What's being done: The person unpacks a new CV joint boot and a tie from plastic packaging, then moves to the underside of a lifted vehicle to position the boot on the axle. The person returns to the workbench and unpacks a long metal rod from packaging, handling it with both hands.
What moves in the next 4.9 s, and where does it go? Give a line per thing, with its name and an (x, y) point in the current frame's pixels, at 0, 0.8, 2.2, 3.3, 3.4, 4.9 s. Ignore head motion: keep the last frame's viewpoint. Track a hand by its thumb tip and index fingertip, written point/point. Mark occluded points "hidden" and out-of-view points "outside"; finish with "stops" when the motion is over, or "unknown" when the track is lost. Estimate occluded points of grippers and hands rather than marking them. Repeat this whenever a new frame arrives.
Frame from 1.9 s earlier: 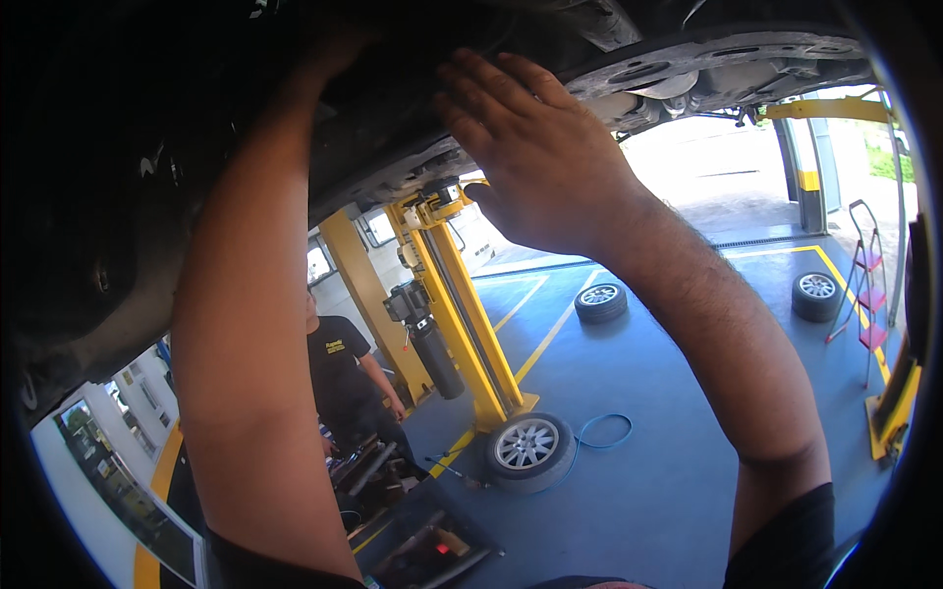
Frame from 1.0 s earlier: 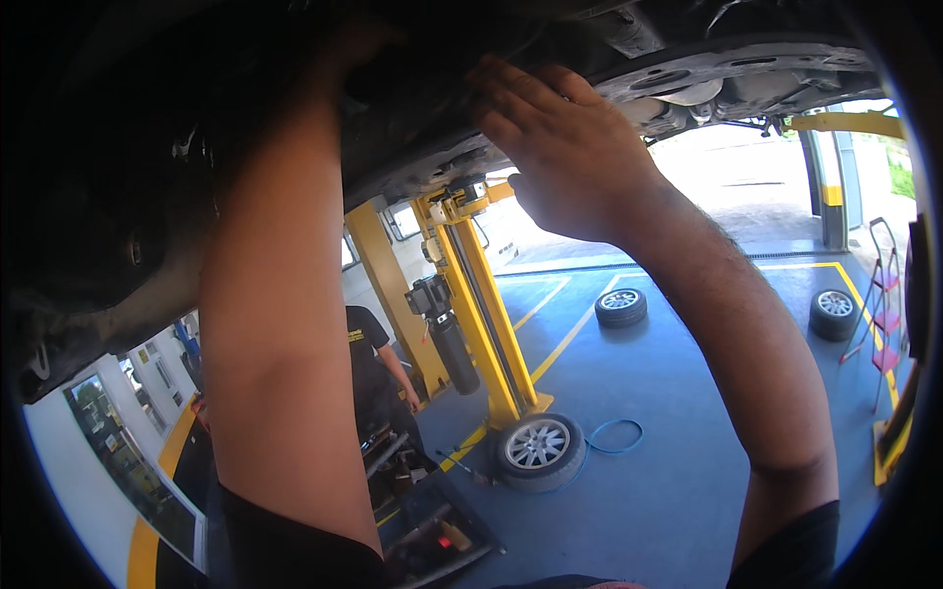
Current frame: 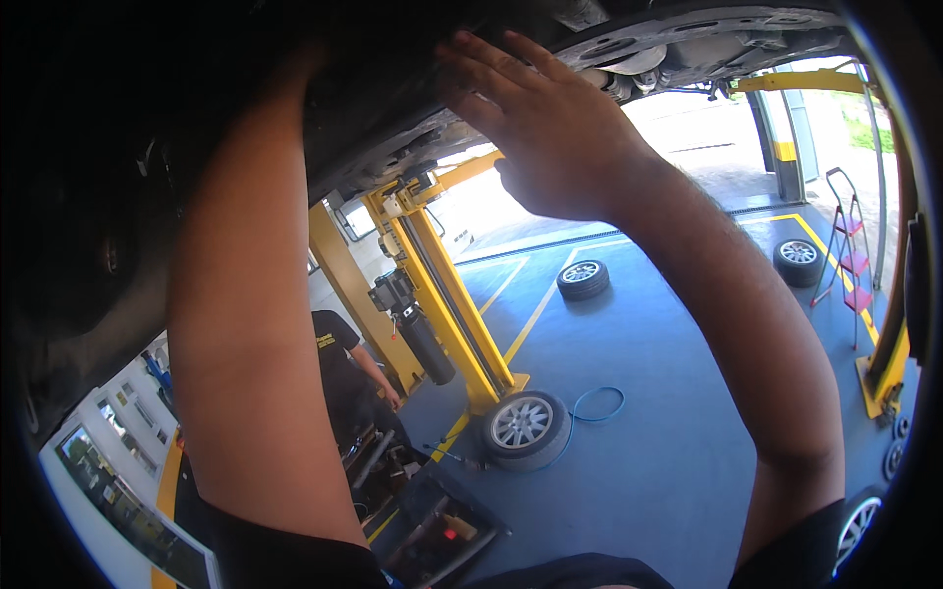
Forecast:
black ribbed rubber boot: hidden (554, 487) outside (197, 518) (198, 515) (243, 471)
left hand: (346, 57)/(334, 13) (561, 502)/(565, 461) outside (183, 514)/(195, 507) (185, 511)/(198, 504) (235, 470)/(241, 469)
right hand: (515, 138)/(458, 94) (572, 498)/(583, 443) outside (199, 518)/(202, 514) (200, 515)/(203, 510) (236, 476)/(254, 478)

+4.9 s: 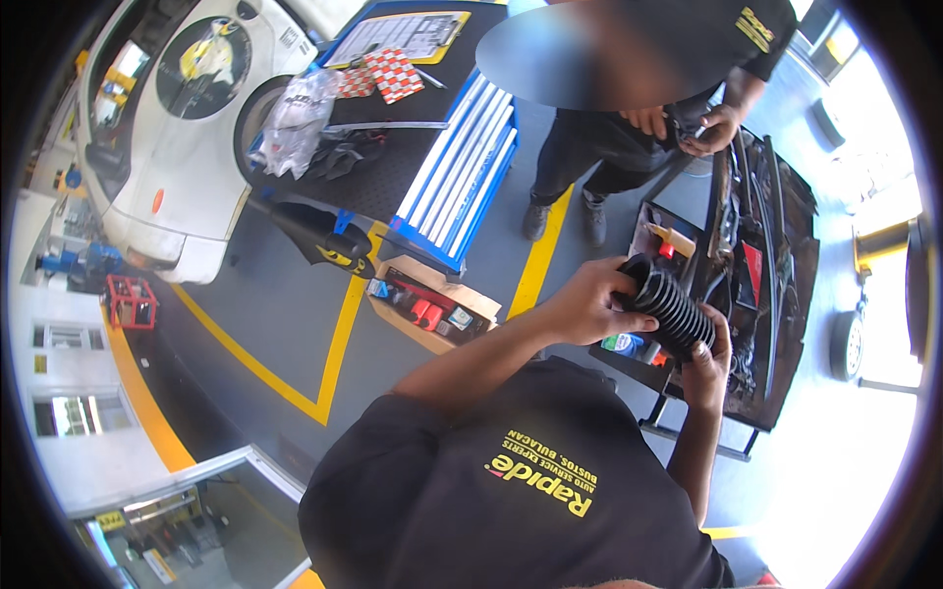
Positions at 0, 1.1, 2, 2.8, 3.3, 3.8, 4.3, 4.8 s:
black ribbed rubber boot: (666, 306) (651, 311) (589, 275) (599, 243) (540, 233) (390, 162) (352, 81) (350, 96)
left hand: (648, 328)/(643, 306) (662, 361)/(671, 249) (553, 240)/(573, 194) (590, 244)/(611, 209) (560, 263)/(530, 201) (402, 191)/(365, 151) (337, 96)/(338, 62) (420, 118)/(407, 123)
right hand: (698, 343)/(699, 302) (616, 306)/(678, 257) (601, 348)/(635, 275) (625, 312)/(624, 323) (627, 347)/(633, 347) (603, 337)/(601, 318) (620, 369)/(626, 351) (622, 372)/(620, 380)

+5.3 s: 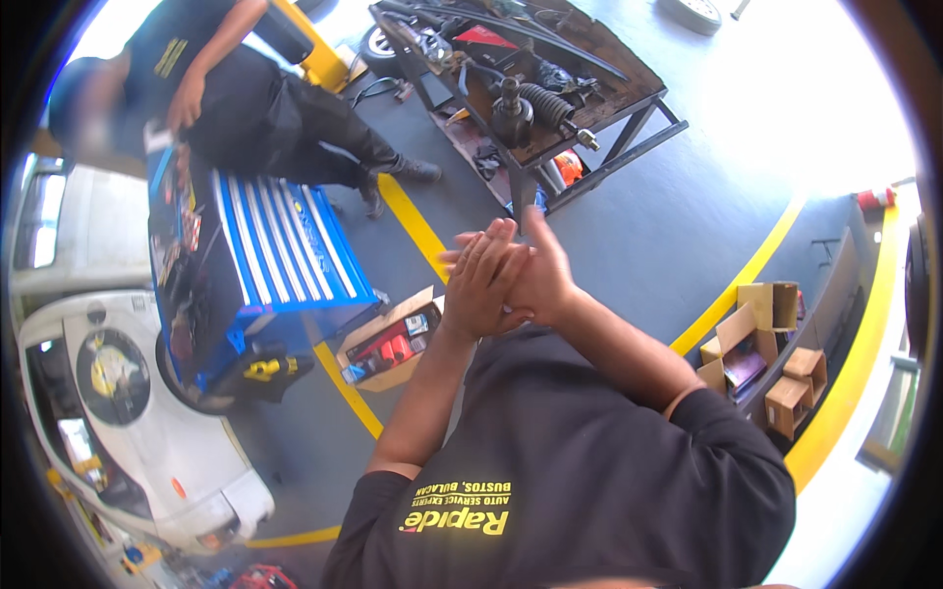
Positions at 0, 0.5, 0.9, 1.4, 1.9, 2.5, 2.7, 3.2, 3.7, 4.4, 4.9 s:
metal tie rod in clear plastic bag: (442, 54) (442, 54) (442, 54) (442, 54) (442, 54) (442, 54) (442, 54) (442, 54) (447, 46) (445, 43) (435, 18)
left hand: (535, 303)/(522, 246) (465, 481)/(453, 482) (481, 497)/(493, 498) (396, 485)/(403, 485) (370, 438)/(366, 433) (267, 334)/(258, 338) (269, 339)/(264, 342) (265, 349)/(253, 351) stops
right hand: (524, 217)/(464, 238) (538, 386)/(538, 386) (554, 405)/(558, 403) (519, 410)/(524, 414) (551, 419)/(552, 413) (532, 260)/(534, 262) (502, 257)/(505, 255) (423, 57)/(426, 55) (449, 46)/(452, 46) (445, 48)/(461, 36) (442, 31)/(457, 26)

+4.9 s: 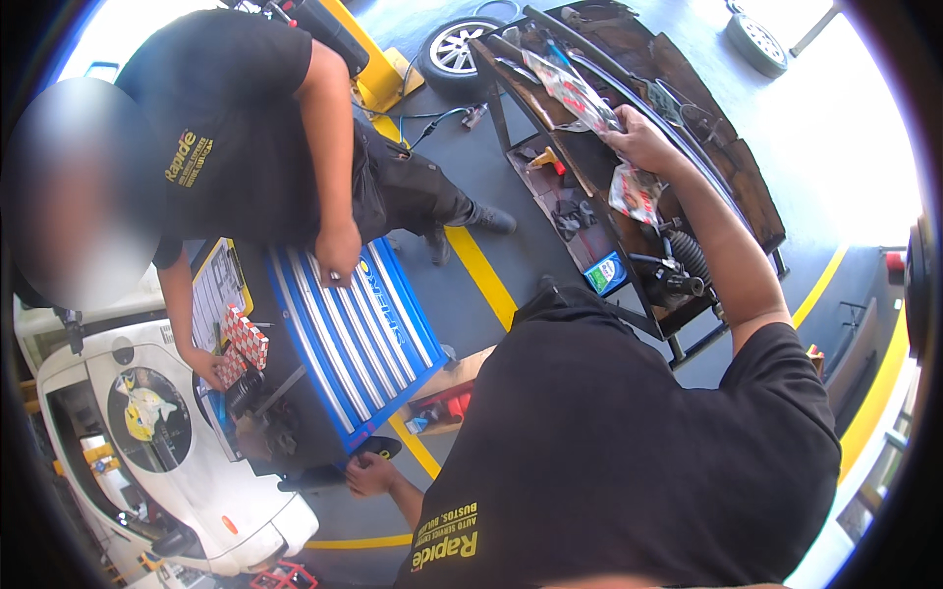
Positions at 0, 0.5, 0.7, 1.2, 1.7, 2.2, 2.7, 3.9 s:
metal tie rod in clear plastic bag: (592, 112) (617, 75) (523, 309) (527, 521) (595, 523) (641, 533) (643, 513) (577, 472)
blue mesh protective sleeve: (557, 53) outside (422, 327) (470, 499) (539, 510) (577, 518) (583, 526) (538, 540)
left hand: (359, 459)/(357, 461) (409, 440)/(395, 439) (450, 426)/(429, 424) (449, 531)/(422, 515) (518, 547)/(510, 533) (570, 579)/(553, 561) (589, 537)/(546, 529) (540, 538)/(534, 531)
right hand: (599, 133)/(610, 121) (639, 146)/(659, 117) (606, 334)/(619, 328) (605, 453)/(604, 466) (649, 458)/(652, 466) (680, 451)/(686, 460) (684, 444)/(688, 455) (644, 450)/(628, 445)

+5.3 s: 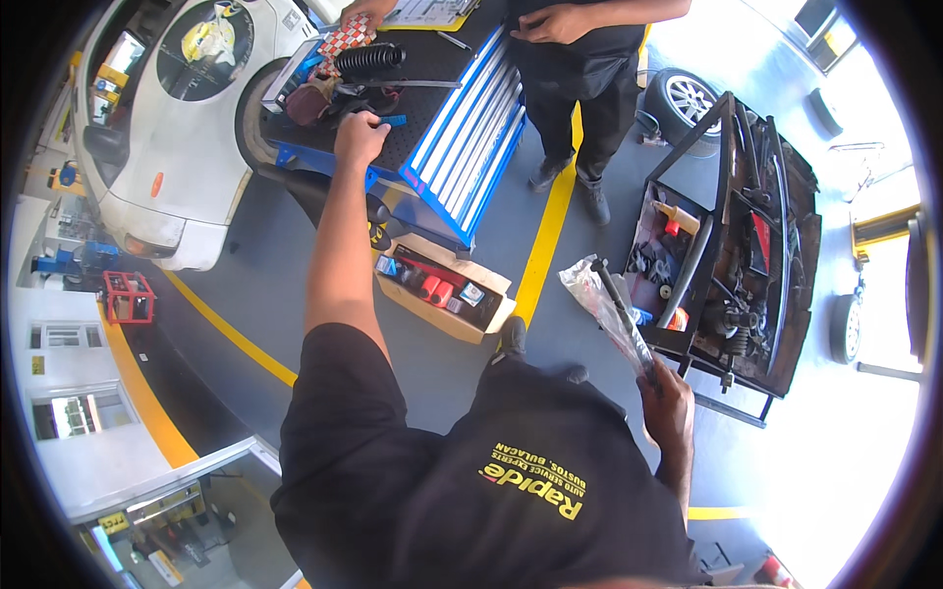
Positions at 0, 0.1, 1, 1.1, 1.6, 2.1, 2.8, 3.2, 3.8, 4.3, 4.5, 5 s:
metal tie rod in clear plastic bag: (619, 314) (618, 313) (565, 283) (565, 287) (579, 290) (572, 294) (576, 294) (575, 304) (574, 298) (597, 291) (601, 295) (605, 300)
left hand: (389, 120)/(378, 121) (384, 122)/(371, 121) (506, 253)/(518, 233) (509, 245)/(515, 225) (530, 231)/(533, 214) (513, 246)/(512, 217) (522, 258)/(528, 232) (542, 264)/(543, 237) (545, 257)/(533, 253) (555, 282)/(563, 233) (553, 296)/(556, 247) (551, 283)/(561, 248)
right hand: (644, 382)/(651, 356) (640, 379)/(648, 354) (614, 343)/(615, 310) (617, 343)/(617, 310) (636, 349)/(635, 314) (631, 349)/(629, 314) (637, 348)/(636, 317) (640, 349)/(635, 320) (641, 350)/(638, 323) (653, 349)/(651, 321) (660, 348)/(656, 321) (663, 355)/(660, 326)

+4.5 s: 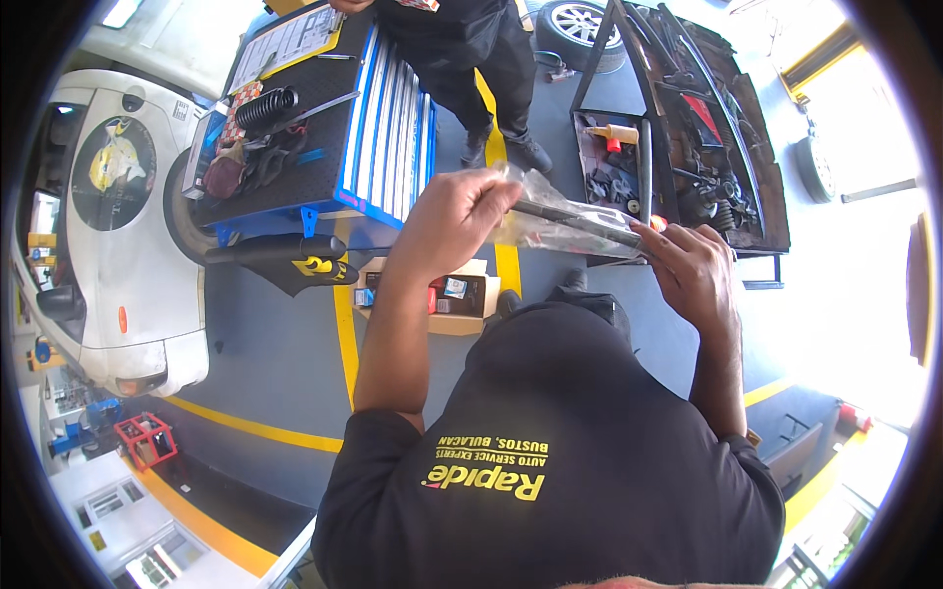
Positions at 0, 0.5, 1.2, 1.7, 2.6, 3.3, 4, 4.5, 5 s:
metal tie rod in clear plastic bag: (575, 221) (580, 223) (576, 227) (574, 230) (575, 227) (580, 222) (567, 224) (575, 244) (564, 241)
left hand: (529, 241)/(511, 196) (521, 229)/(515, 192) (536, 210)/(522, 181) (526, 221)/(516, 193) (526, 204)/(515, 194) (525, 220)/(513, 197) (518, 216)/(504, 201) (529, 235)/(518, 221) (520, 222)/(500, 220)
right hand: (654, 247)/(639, 223) (660, 252)/(644, 225) (658, 256)/(641, 230) (656, 257)/(639, 230) (662, 254)/(642, 224) (665, 250)/(645, 219) (646, 252)/(631, 226) (639, 264)/(622, 239) (637, 262)/(620, 240)

